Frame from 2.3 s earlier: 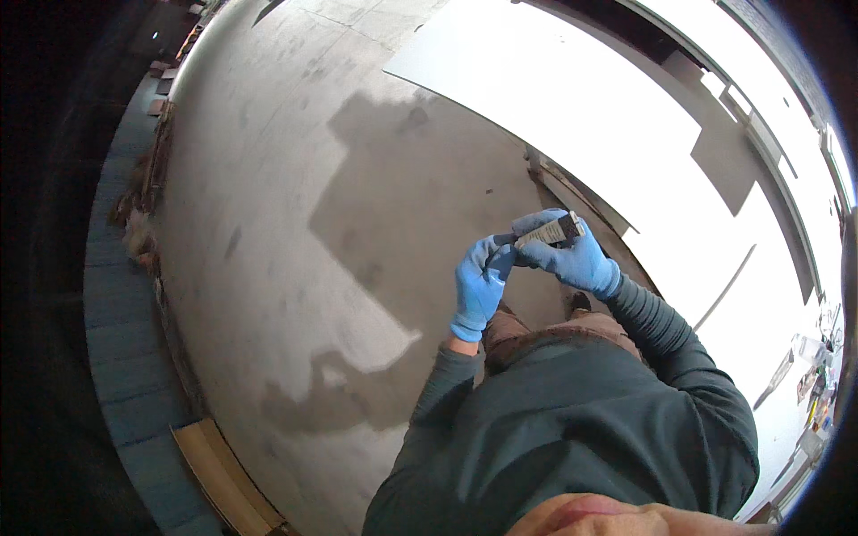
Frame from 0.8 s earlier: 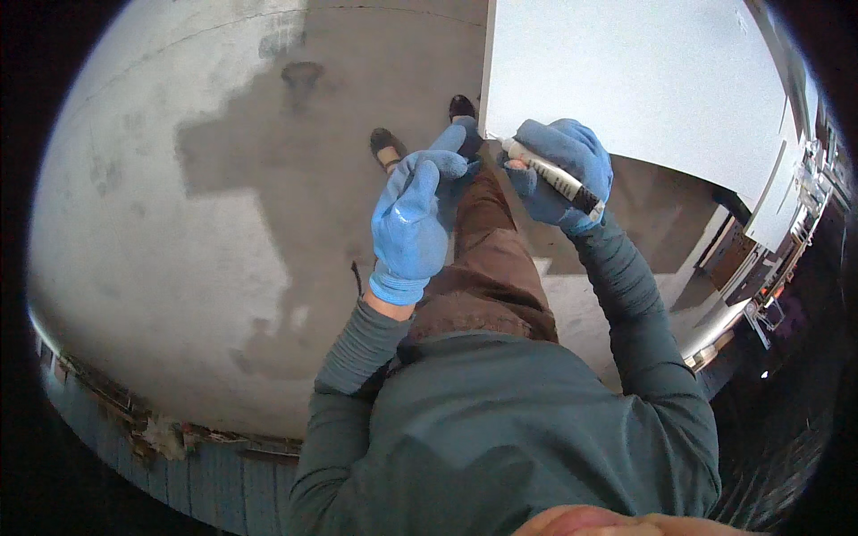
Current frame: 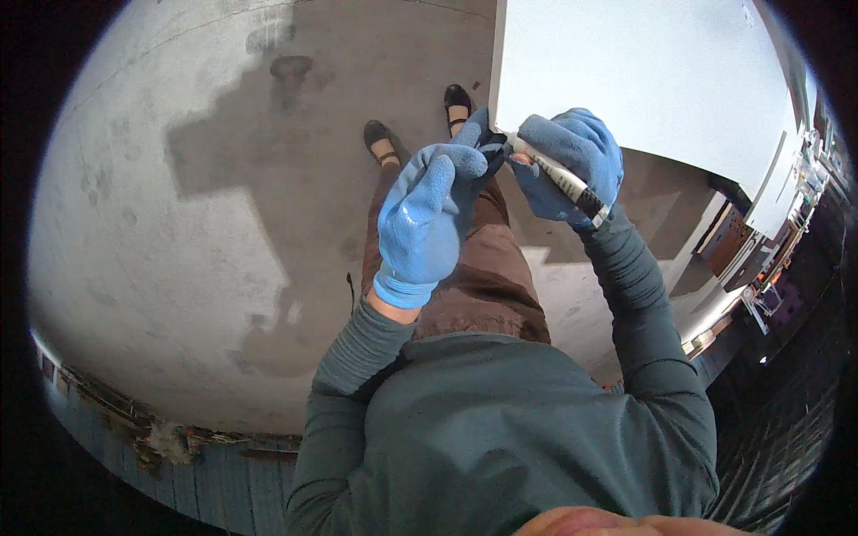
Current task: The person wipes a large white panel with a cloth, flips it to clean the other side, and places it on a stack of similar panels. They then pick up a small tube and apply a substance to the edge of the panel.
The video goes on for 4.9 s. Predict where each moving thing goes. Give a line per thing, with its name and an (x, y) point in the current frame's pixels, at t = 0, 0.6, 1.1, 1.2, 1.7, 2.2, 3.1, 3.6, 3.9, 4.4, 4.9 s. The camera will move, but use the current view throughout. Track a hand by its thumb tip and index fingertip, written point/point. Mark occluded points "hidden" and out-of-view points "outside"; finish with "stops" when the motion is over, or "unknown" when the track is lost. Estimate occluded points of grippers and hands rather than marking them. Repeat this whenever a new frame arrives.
small white tube with black end: (558, 176) (565, 180) (565, 177) (564, 177) (565, 181) (565, 181) (564, 180) (562, 181) (561, 179) (561, 179) (613, 204)
left hand: (436, 162)/(476, 160) (444, 164)/(481, 161) (441, 159)/(478, 166) (440, 159)/(478, 163) (444, 158)/(483, 161) (442, 157)/(482, 161) (440, 157)/(474, 152) (436, 155)/(470, 147) (435, 152)/(471, 149) (427, 150)/(465, 147) (454, 198)/(470, 191)
right hand: (507, 164)/(514, 130) (512, 165)/(520, 133) (511, 162)/(524, 135) (509, 161)/(525, 137) (515, 169)/(520, 134) (517, 169)/(517, 134) (516, 171)/(517, 130) (514, 173)/(514, 134) (514, 169)/(514, 130) (514, 171)/(514, 133) (562, 209)/(561, 168)

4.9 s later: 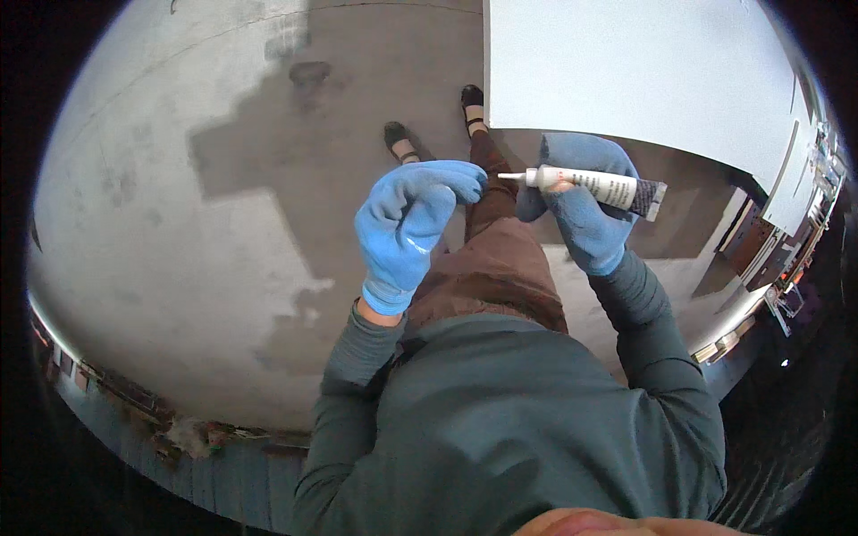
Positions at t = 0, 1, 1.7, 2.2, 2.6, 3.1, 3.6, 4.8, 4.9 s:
small white tube with black end: (593, 188) (582, 248) (584, 239) (552, 184) (537, 191) (537, 196) (519, 189) (453, 184) (447, 185)
left hand: (445, 188)/(462, 182) (489, 267)/(489, 238) (492, 247)/(502, 223) (479, 229)/(484, 225) (490, 238)/(494, 239) (538, 276)/(527, 254) (440, 232)/(453, 228) (406, 185)/(426, 162) (401, 187)/(421, 163)
right hand: (544, 194)/(540, 156) (523, 270)/(514, 223) (531, 260)/(529, 220) (553, 214)/(541, 169) (530, 195)/(532, 171) (521, 194)/(524, 158) (518, 191)/(513, 148) (459, 181)/(482, 163) (469, 178)/(476, 157)

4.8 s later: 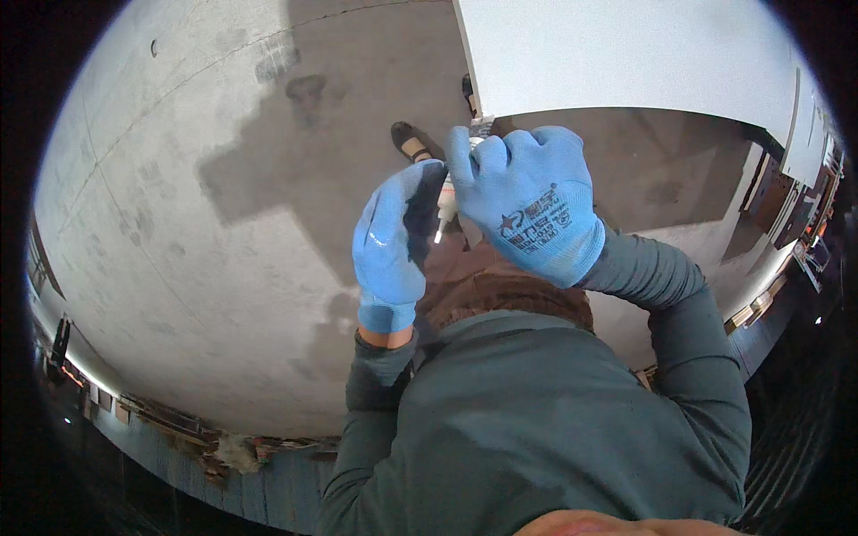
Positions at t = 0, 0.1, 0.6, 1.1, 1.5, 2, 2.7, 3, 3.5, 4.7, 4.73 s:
small white tube with black end: (453, 185) (446, 187) (454, 198) (540, 172) (551, 154) (512, 166) (551, 113) (544, 103) (549, 111) (562, 104) (562, 105)
left hand: (407, 193)/(424, 166) (402, 196)/(419, 168) (398, 193)/(423, 170) (381, 183)/(419, 161) (379, 182)/(417, 161) (391, 181)/(424, 159) (375, 178)/(415, 158) (375, 177)/(412, 157) (376, 176)/(412, 158) (381, 167)/(419, 150) (383, 167)/(419, 150)
right hand: (460, 181)/(479, 159) (468, 176)/(471, 154) (476, 187)/(483, 180) (525, 188)/(517, 131) (542, 167)/(521, 118) (514, 177)/(495, 118) (531, 126)/(516, 111) (527, 114)/(508, 104) (529, 114)/(513, 102) (546, 102)/(527, 93) (548, 103)/(528, 92)

